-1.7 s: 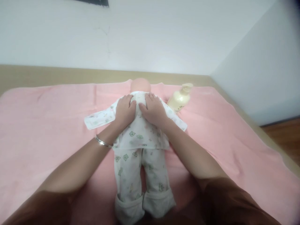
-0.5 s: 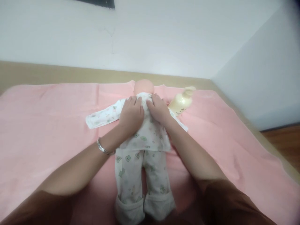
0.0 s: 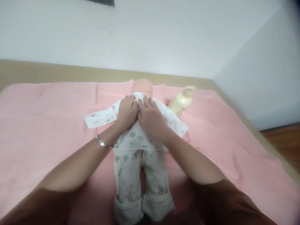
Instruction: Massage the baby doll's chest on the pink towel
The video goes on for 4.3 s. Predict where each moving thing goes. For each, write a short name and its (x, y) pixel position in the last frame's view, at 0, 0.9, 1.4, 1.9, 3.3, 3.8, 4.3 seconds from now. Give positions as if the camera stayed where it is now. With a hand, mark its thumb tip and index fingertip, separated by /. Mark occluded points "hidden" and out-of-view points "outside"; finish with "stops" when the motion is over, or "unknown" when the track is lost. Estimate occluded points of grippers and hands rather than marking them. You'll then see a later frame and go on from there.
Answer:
left hand: (134, 102)/(138, 104) (130, 104)/(135, 97) (131, 102)/(135, 98) (132, 103)/(136, 98) (132, 96)/(132, 90) (170, 71)/(182, 75) (153, 89)/(166, 94)
right hand: (141, 110)/(139, 100) (155, 102)/(149, 89) (145, 103)/(143, 90) (144, 102)/(142, 90) (183, 80)/(175, 82) (184, 80)/(176, 88) (184, 81)/(177, 89)

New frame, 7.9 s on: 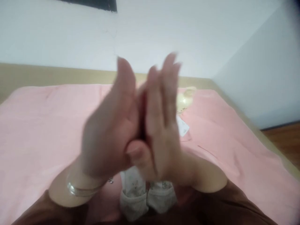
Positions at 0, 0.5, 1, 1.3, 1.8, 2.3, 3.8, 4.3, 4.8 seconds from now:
right hand: (101, 140)/(128, 83) (117, 139)/(121, 80) (159, 81)/(163, 61) (147, 98)/(138, 93) (142, 103)/(137, 97) (143, 107)/(146, 98) (145, 105)/(146, 95) (146, 104)/(149, 94) (145, 110)/(146, 100)

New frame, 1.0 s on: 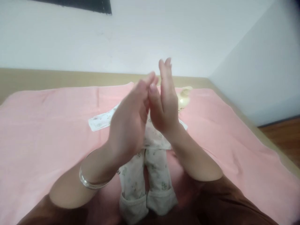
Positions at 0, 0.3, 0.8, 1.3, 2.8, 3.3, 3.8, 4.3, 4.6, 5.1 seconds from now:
left hand: (137, 79)/(161, 92) (138, 94)/(144, 96) (134, 104)/(138, 99) (134, 104)/(137, 100) (133, 105)/(136, 99) (137, 106)/(138, 100) (138, 106)/(137, 98) (142, 110)/(141, 101) (139, 107)/(140, 103) (138, 106)/(139, 100)
right hand: (155, 82)/(158, 62) (145, 98)/(135, 94) (140, 104)/(135, 98) (141, 108)/(143, 99) (143, 106)/(144, 95) (143, 104)/(147, 95) (143, 110)/(144, 101) (146, 103)/(148, 99) (145, 106)/(147, 102) (146, 104)/(144, 104)

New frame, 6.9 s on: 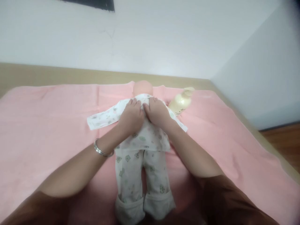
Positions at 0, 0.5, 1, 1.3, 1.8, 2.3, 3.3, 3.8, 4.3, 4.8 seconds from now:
left hand: (141, 109)/(142, 105) (138, 105)/(138, 99) (139, 105)/(139, 99) (141, 108)/(139, 100) (138, 105)/(140, 102) (139, 105)/(140, 101) (137, 104)/(139, 104) stops
right hand: (146, 104)/(148, 103) (145, 106)/(145, 106) (145, 104)/(147, 103) (145, 104)/(147, 104) (144, 104)/(146, 107) (144, 103)/(146, 99) (144, 104)/(146, 102) (145, 104)/(147, 106) (148, 104)/(146, 96) (148, 104)/(146, 94)

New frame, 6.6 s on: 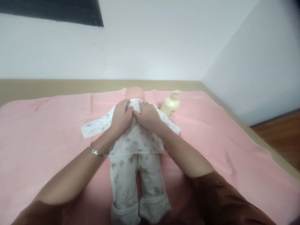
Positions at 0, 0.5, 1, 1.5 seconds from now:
left hand: (130, 107)/(131, 100) (149, 81)/(161, 87) (148, 86)/(163, 90) (116, 88)/(131, 88)
right hand: (135, 111)/(138, 110) (177, 79)/(177, 68) (168, 85)/(164, 93) (169, 87)/(167, 95)

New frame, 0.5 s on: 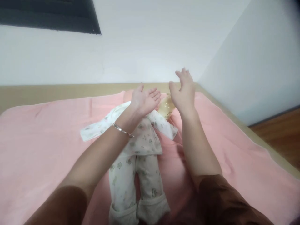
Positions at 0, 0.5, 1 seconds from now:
left hand: (145, 84)/(157, 89) (145, 89)/(159, 93) (113, 92)/(128, 91)
right hand: (171, 82)/(172, 71) (163, 88)/(161, 95) (165, 89)/(163, 97)

